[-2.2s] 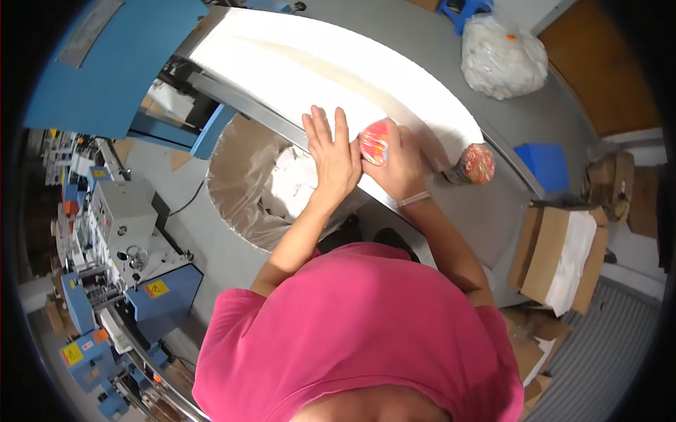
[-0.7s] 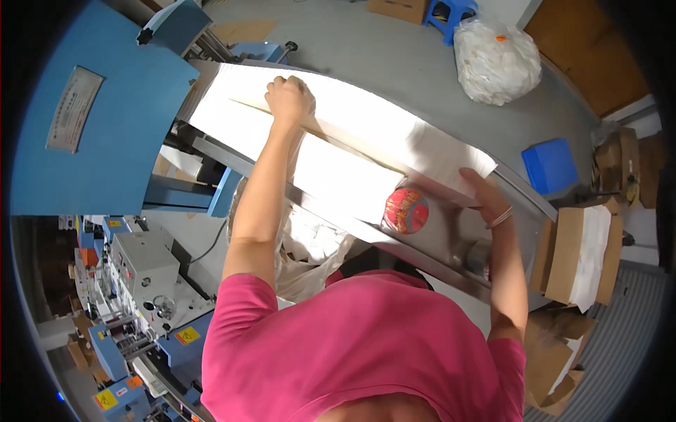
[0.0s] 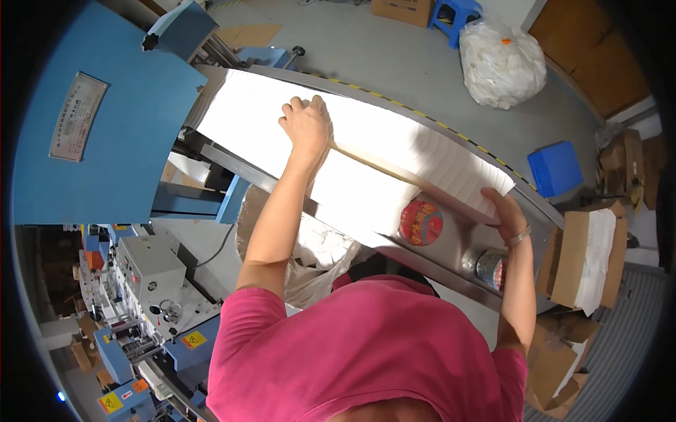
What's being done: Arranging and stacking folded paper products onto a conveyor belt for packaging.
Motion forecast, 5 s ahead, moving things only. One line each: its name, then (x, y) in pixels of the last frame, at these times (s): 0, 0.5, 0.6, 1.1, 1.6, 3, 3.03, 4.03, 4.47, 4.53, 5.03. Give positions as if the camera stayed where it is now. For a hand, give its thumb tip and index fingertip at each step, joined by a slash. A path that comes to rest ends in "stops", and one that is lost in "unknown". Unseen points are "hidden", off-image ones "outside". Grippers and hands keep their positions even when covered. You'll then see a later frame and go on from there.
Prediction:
long row of folded white napkins: (412, 148) (416, 152) (423, 153) (482, 196) (483, 191) outside outside outside outside outside outside
left hand: (316, 111)/(318, 104) (319, 91)/(300, 94) (324, 89)/(299, 89) (410, 125)/(382, 123) (436, 153)/(406, 140) outside outside outside outside outside outside
right hand: (486, 188)/(480, 188) (479, 183)/(472, 181) (480, 179)/(473, 177) (531, 231)/(523, 227) (524, 223)/(521, 217) outside outside outside outside outside outside

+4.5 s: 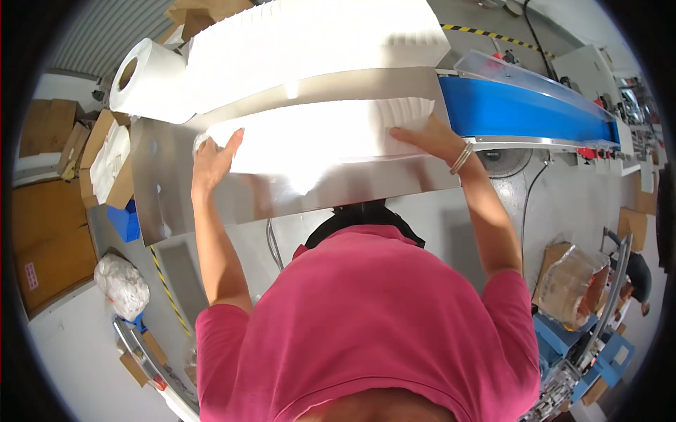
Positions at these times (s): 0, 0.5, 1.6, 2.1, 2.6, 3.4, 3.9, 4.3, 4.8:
long row of folded white napkins: (322, 133) (335, 147) (333, 144) (334, 147) (326, 147) (315, 149) (307, 149) (308, 150) (301, 148)
small white napkin bundle: hidden hidden (497, 136) (534, 100) (614, 127) (614, 127) (614, 127) hidden hidden
small white napkin bundle: hidden hidden hidden hidden (500, 100) (611, 127) stops
small white napkin bundle: hidden hidden hidden hidden hidden hidden (495, 101) (610, 127) (610, 127)
small white napkin bundle: hidden hidden hidden hidden hidden hidden hidden (501, 124) (601, 120)
left hand: (241, 134)/(214, 146) (230, 150)/(191, 146) (416, 147)/(406, 118) (416, 151)/(415, 126) (408, 152)/(401, 125) (398, 155)/(396, 132) (382, 154)/(379, 132) (393, 153)/(373, 129) (401, 163)/(397, 147)
right hand: (392, 136)/(398, 111) (419, 117)/(432, 104) (449, 139)/(449, 137) (484, 99)/(503, 89) (488, 111)/(486, 97) (460, 104)/(478, 89) (479, 104)/(493, 91) (430, 118)/(427, 105) (400, 127)/(405, 112)

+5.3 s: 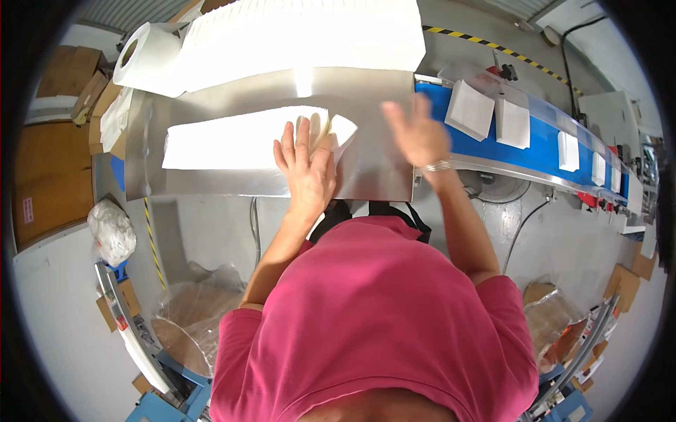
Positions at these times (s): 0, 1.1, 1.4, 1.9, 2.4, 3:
long row of folded white napkins: (245, 139) (240, 139) (232, 139) (235, 140) (229, 141) (224, 139)
small white napkin bundle: (340, 132) (544, 133) stops
small white napkin bundle: hidden (415, 109) (545, 128) stops
small white napkin bundle: hidden hidden (329, 136) (458, 100) (524, 125) (524, 125)
small white napkin bundle: hidden hidden hidden hidden (416, 110) (516, 123)
left hand: (326, 156)/(330, 138) (303, 148)/(297, 126) (316, 158)/(317, 141) (293, 155)/(293, 134) (284, 152)/(274, 130) (289, 149)/(277, 133)
right hand: (389, 116)/(423, 98) (441, 123)/(449, 106) (363, 118)/(386, 106) (438, 104)/(460, 91) (439, 114)/(446, 102) (370, 125)/(371, 110)

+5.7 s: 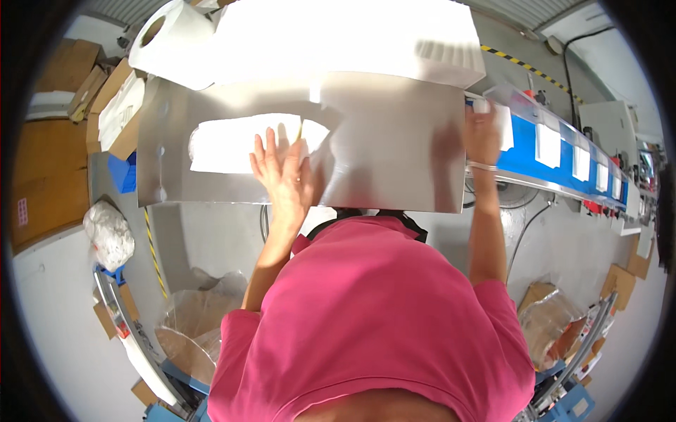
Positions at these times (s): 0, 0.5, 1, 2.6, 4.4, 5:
long row of folded white napkins: (254, 145) (247, 141) (243, 139) (233, 138) (392, 133) (385, 124)
small white napkin bundle: (499, 124) (530, 137) (530, 137) hidden hidden hidden
small white napkin bundle: hidden (423, 124) (516, 131) (516, 131) hidden hidden
small white napkin bundle: hidden hidden (307, 141) (557, 147) hidden hidden
small white napkin bundle: hidden hidden hidden hidden (529, 138) (622, 179)
left hand: (302, 161)/(303, 142) (280, 154)/(268, 132) (301, 161)/(300, 151) (271, 157)/(275, 140) (394, 152)/(400, 124) (398, 154)/(409, 132)
right hand: (463, 119)/(477, 103) (447, 134)/(445, 126) (311, 118)/(333, 116) (342, 106)/(357, 102) (494, 137)/(490, 126) (407, 123)/(418, 115)

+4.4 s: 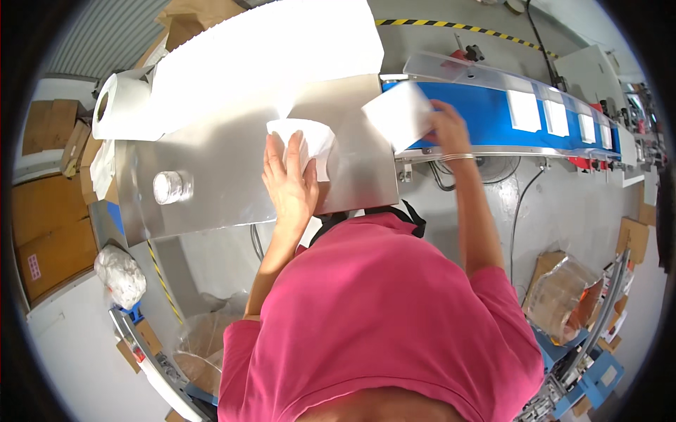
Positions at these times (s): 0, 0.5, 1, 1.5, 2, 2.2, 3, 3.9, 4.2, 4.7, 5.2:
can with worn patterned lid: hidden hidden hidden hidden hidden hidden hidden (130, 343) (130, 343) (139, 339) (151, 339)
long row of folded white napkins: (302, 146) (295, 139) (291, 143) (289, 134) (293, 130) (348, 113) hidden hidden hidden hidden hidden
small white napkin bundle: (399, 114) (577, 124) (577, 124) (577, 124) (577, 124) (577, 124) hidden hidden hidden hidden hidden
small white napkin bundle: hidden (321, 147) (421, 107) (540, 117) (540, 117) (540, 117) hidden hidden hidden hidden hidden
small white napkin bundle: hidden hidden hidden (315, 145) (469, 104) (483, 106) hidden hidden hidden hidden hidden
left hand: (312, 163)/(306, 136) (317, 163)/(318, 140) (299, 160)/(288, 135) (309, 159)/(302, 138) (285, 141)/(278, 116) (358, 156)/(372, 135) (337, 193)/(331, 186) (158, 300)/(150, 305) (133, 324)/(131, 335) (136, 333)/(147, 341) (140, 338)/(152, 341)
right hand: (429, 117)/(425, 106) (320, 130)/(340, 117) (445, 117)/(449, 106) (318, 122)/(335, 105) (467, 114)/(477, 110) (398, 119)/(377, 142) (478, 106)/(495, 99) (112, 263)/(110, 259) (101, 257)/(100, 256) (99, 272)/(100, 272) (110, 301)/(112, 302)

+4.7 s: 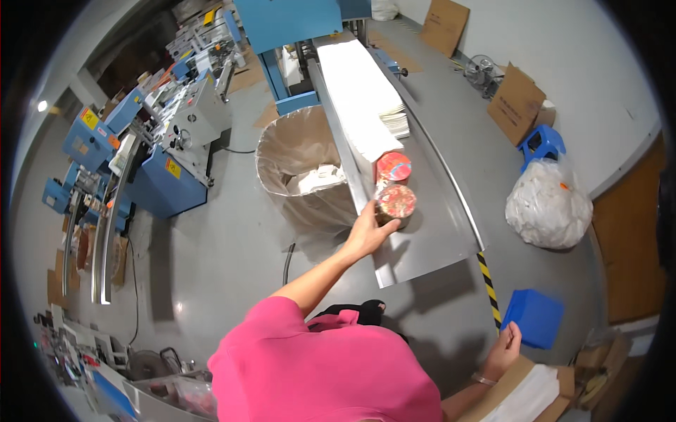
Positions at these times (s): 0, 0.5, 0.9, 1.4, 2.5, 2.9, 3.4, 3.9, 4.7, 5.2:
red can with colorful lid: (393, 169) (393, 169) (393, 169) (393, 169) (393, 169) (393, 169) (385, 188) (430, 181) stops
can with worn patterned lid: (395, 204) (376, 207) (401, 214) (399, 196) (415, 193) (377, 123) (391, 110) stops
left hand: (397, 222)/(380, 203) (389, 211)/(359, 212) (428, 213)/(397, 223) (387, 144)/(382, 146) (424, 177)/(405, 189) (387, 117)/(366, 128) (404, 188)/(359, 198) (351, 191)/(350, 196) (351, 167)/(344, 198) (356, 161)/(345, 187)
right hand: (510, 330)/(513, 324) (515, 246)/(511, 240) (458, 181)/(451, 174) (405, 111)/(398, 110) (375, 112)/(364, 116) (376, 111)/(363, 113) (380, 172)/(365, 175) (394, 171)/(378, 167) (362, 95)/(353, 92) (323, 78)/(322, 80)

